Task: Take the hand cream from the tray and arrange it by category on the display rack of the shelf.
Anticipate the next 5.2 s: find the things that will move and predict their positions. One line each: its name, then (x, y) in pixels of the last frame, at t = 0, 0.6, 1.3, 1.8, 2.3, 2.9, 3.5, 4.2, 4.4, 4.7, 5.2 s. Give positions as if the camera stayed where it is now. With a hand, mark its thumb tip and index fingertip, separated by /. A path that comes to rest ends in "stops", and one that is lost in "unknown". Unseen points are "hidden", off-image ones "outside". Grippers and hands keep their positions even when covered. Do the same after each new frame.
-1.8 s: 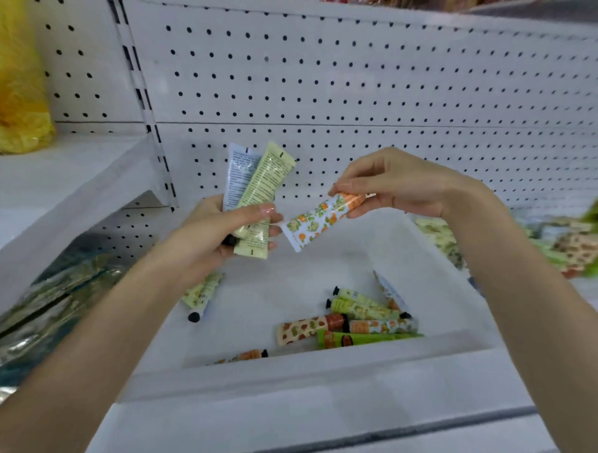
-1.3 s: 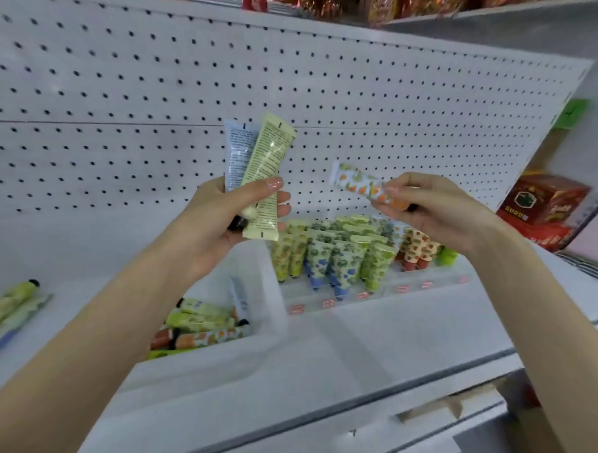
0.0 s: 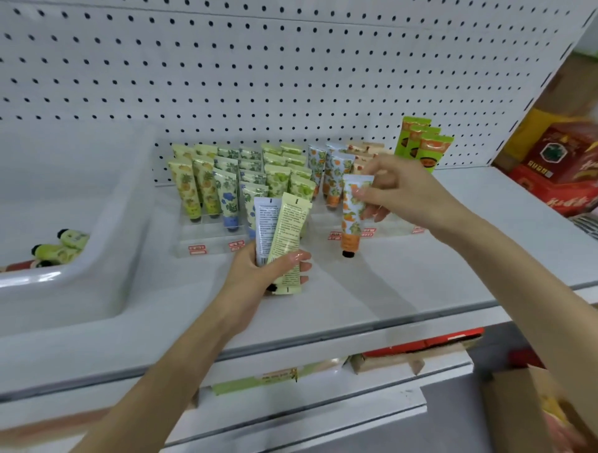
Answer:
light blue orange-print hand cream tube: (352, 214) (322, 160) (317, 173) (318, 176) (317, 168) stops
green fruit-print hand cream tube: (287, 234) (288, 235) (290, 235) (290, 236) (291, 236) (303, 234) (340, 221) (288, 204) (279, 203) (278, 198) (280, 205)
yellow pineapple-print hand cream tube: (288, 278) (290, 279) (290, 278) (291, 280) (291, 282) (289, 251) (286, 252) (210, 260) (215, 261) stops
light blue orange-print hand cream tube: (265, 232) (266, 231) (267, 231) (267, 232) (269, 232) (269, 231) (267, 234) (183, 247) (190, 246) (187, 246) (192, 244)
left hand: (301, 257)/(300, 239) (303, 254)/(299, 235) (305, 255)/(302, 236) (304, 256)/(300, 240) (306, 259)/(302, 237) (295, 250)/(301, 238) (290, 254)/(295, 237) (209, 260)/(222, 246) (215, 262)/(226, 247) stops
right hand: (354, 191)/(358, 185) (321, 128)/(330, 132) (314, 150)/(320, 152) (315, 159)/(322, 149) (306, 198)/(303, 195) (298, 203)/(306, 211) (349, 194)/(334, 184) (293, 180)/(307, 183) (277, 171)/(291, 174) (274, 161)/(283, 167) (273, 171)/(282, 175)

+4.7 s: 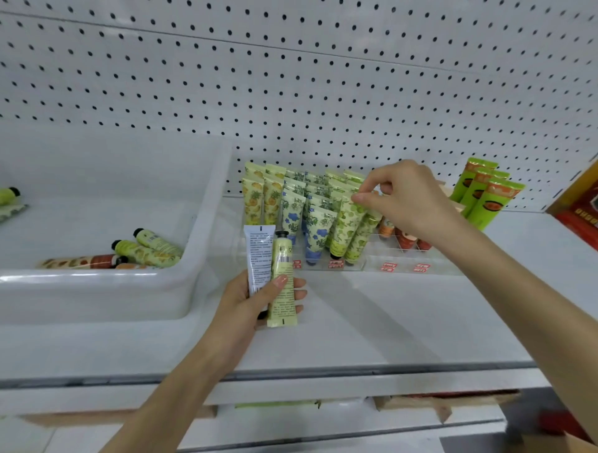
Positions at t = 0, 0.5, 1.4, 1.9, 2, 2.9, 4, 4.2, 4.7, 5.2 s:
yellow pineapple-print hand cream tube: (282, 279) (284, 277) (281, 272) (307, 276) (323, 285) (395, 271) (273, 206) (271, 212) stops
light blue orange-print hand cream tube: (259, 262) (262, 260) (256, 259) (271, 261) (275, 264) (336, 270) (241, 262) (238, 260) (234, 260) (238, 268)
left hand: (284, 280)/(291, 265) (286, 278)/(293, 263) (282, 274)/(291, 257) (302, 276)/(312, 264) (307, 278)/(315, 267) (380, 286)/(369, 272) (236, 272)/(239, 286) (233, 270)/(239, 281) (230, 267)/(241, 272) (230, 268)/(248, 262)
right hand: (350, 192)/(358, 199) (343, 200)/(350, 204) (328, 274)/(328, 274) (328, 298)/(314, 303) (347, 303)/(332, 298) (443, 263)/(440, 262) (268, 178)/(277, 182) (263, 183)/(272, 187) (264, 190)/(274, 188) (271, 173)/(279, 175)

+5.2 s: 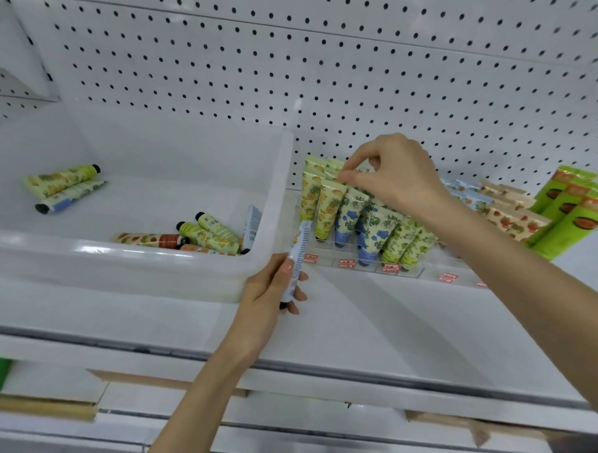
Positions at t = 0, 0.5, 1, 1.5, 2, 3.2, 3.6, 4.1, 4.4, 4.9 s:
light blue orange-print hand cream tube: (295, 262) (357, 255) (510, 277) (487, 223) (470, 226) (482, 243) hidden hidden hidden hidden
left hand: (289, 261)/(307, 257) (360, 269)/(360, 255) (443, 303)/(440, 293) (473, 319)/(445, 282) (478, 311)/(456, 273) (479, 354)/(439, 295) outside/(102, 320) outside outside outside
right hand: (337, 168)/(345, 170) (365, 234)/(375, 243) (538, 251)/(533, 254) (507, 198)/(515, 209) (485, 206)/(488, 214) (501, 248)/(501, 222) (275, 282)/(292, 247) (22, 179)/(56, 169) (41, 168)/(61, 152) (60, 191)/(72, 169)

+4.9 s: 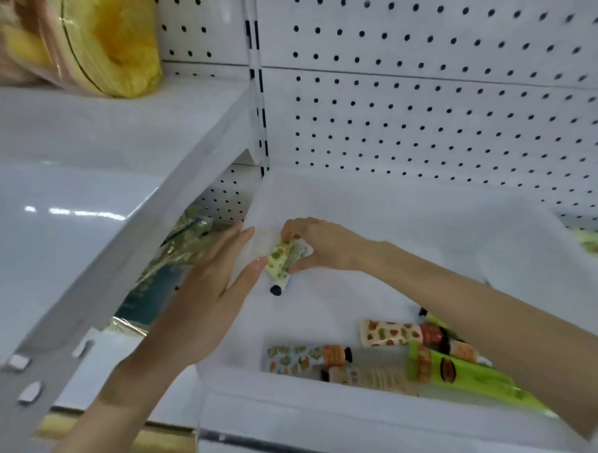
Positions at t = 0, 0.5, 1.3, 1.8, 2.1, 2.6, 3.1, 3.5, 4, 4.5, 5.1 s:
yellow pineapple-print hand cream tube: (279, 257) (288, 266) (400, 268) (402, 237) (407, 234) (385, 241) (366, 235) (360, 232) (362, 228) (370, 211) (363, 201)
pale green blueberry-print hand cream tube: (290, 267) (292, 282) (399, 292) (409, 260) (421, 250) (400, 252) (379, 247) (373, 243) (377, 239) (381, 222) (374, 211)
yellow pineapple-print hand cream tube: (465, 315) (465, 315) (465, 315) (465, 315) (465, 315) (465, 315) (471, 320) (469, 324) (465, 297) (414, 242) (428, 228)
yellow pineapple-print hand cream tube: (465, 331) (465, 331) (465, 331) (465, 331) (465, 331) (465, 331) (471, 335) (468, 340) (452, 305) (398, 235) (394, 223)
left hand: (262, 260)/(259, 218) (259, 251)/(261, 223) (416, 248)/(398, 300) (394, 224)/(400, 254) (408, 243)/(414, 259) (405, 259)/(404, 262) (387, 248)/(386, 249) (380, 245)/(379, 247) (383, 241)/(382, 250) (400, 221)/(400, 227) (403, 242)/(393, 220)
right hand: (288, 271)/(286, 242) (295, 294)/(294, 266) (396, 311)/(391, 284) (416, 246)/(408, 242) (421, 214)/(416, 217) (433, 226)/(429, 234) (444, 325)/(438, 300) (442, 333)/(441, 314) (438, 288)/(436, 287) (406, 215)/(393, 220) (431, 199)/(419, 201)

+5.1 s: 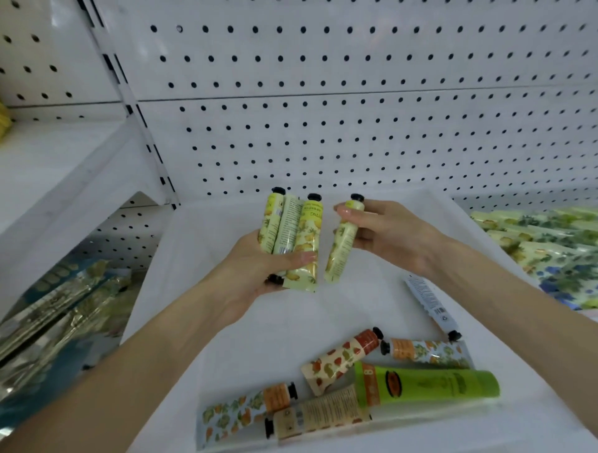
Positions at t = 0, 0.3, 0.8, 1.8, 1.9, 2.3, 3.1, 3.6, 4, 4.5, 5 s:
yellow pineapple-print hand cream tube: (270, 227) (266, 204) (530, 164) (473, 188) (474, 186) (463, 186) (471, 197) (480, 191) (513, 184) (491, 180) (507, 189)
pale green blueberry-print hand cream tube: (286, 234) (285, 213) (551, 177) (486, 194) (486, 192) (476, 195) (485, 204) (493, 198) (529, 192) (508, 187) (523, 198)
yellow pineapple-print hand cream tube: (342, 239) (420, 218) outside outside outside (565, 279) (557, 284) (568, 285) stops
yellow pineapple-print hand cream tube: (306, 243) (311, 226) outside (524, 199) (524, 196) (508, 198) (514, 206) (516, 205) (557, 202) (552, 219) outside
left hand: (317, 262)/(310, 238) (320, 248)/(312, 216) outside/(556, 182) (525, 205)/(495, 189) (525, 204)/(495, 187) (510, 204)/(491, 192) (518, 212)/(499, 200) (531, 214)/(502, 194) (577, 215)/(526, 190) (536, 193)/(521, 185) (558, 208)/(527, 195)
right hand: (338, 210)/(331, 214) (398, 167)/(372, 185) outside (581, 248)/(580, 249) (568, 247)/(568, 249) (523, 241)/(527, 242) (514, 253)/(517, 246) (552, 215)/(549, 214) (570, 243)/(549, 238) (583, 245)/(579, 244) outside

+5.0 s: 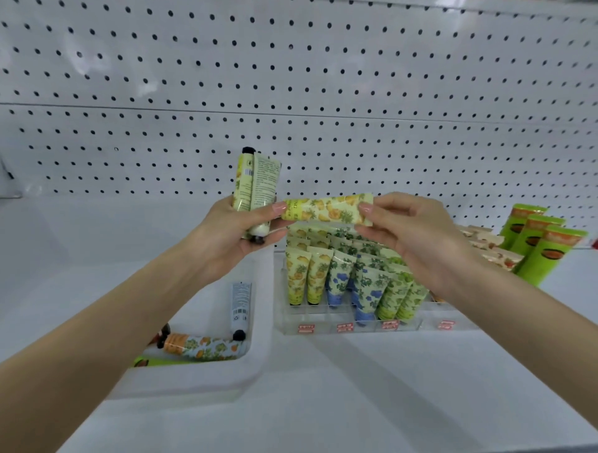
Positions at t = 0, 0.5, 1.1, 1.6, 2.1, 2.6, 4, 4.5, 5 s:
yellow pineapple-print hand cream tube: (243, 186) (235, 190) (243, 190) (244, 189) (247, 188) (359, 179) (294, 355) (311, 382) (313, 387)
pale green blueberry-print hand cream tube: (263, 196) (255, 194) (262, 193) (264, 191) (269, 191) (391, 208) (386, 307) (355, 286) (343, 285)
yellow pineapple-print hand cream tube: (326, 209) (327, 269) (296, 292) stops
left hand: (284, 205)/(281, 197) (264, 193)/(270, 194) (269, 194)/(277, 196) (272, 193)/(279, 194) (275, 197)/(280, 190) (413, 241)/(398, 210) (301, 361)/(312, 351) (327, 388)/(302, 323) (327, 388)/(296, 321)
right hand: (361, 207)/(360, 210) (331, 237)/(337, 242) (291, 261)/(297, 265) (288, 267)/(297, 260) (297, 269)/(306, 261) (438, 193)/(412, 203) (374, 275)/(383, 277) (352, 249)/(359, 250) (344, 248)/(349, 249)

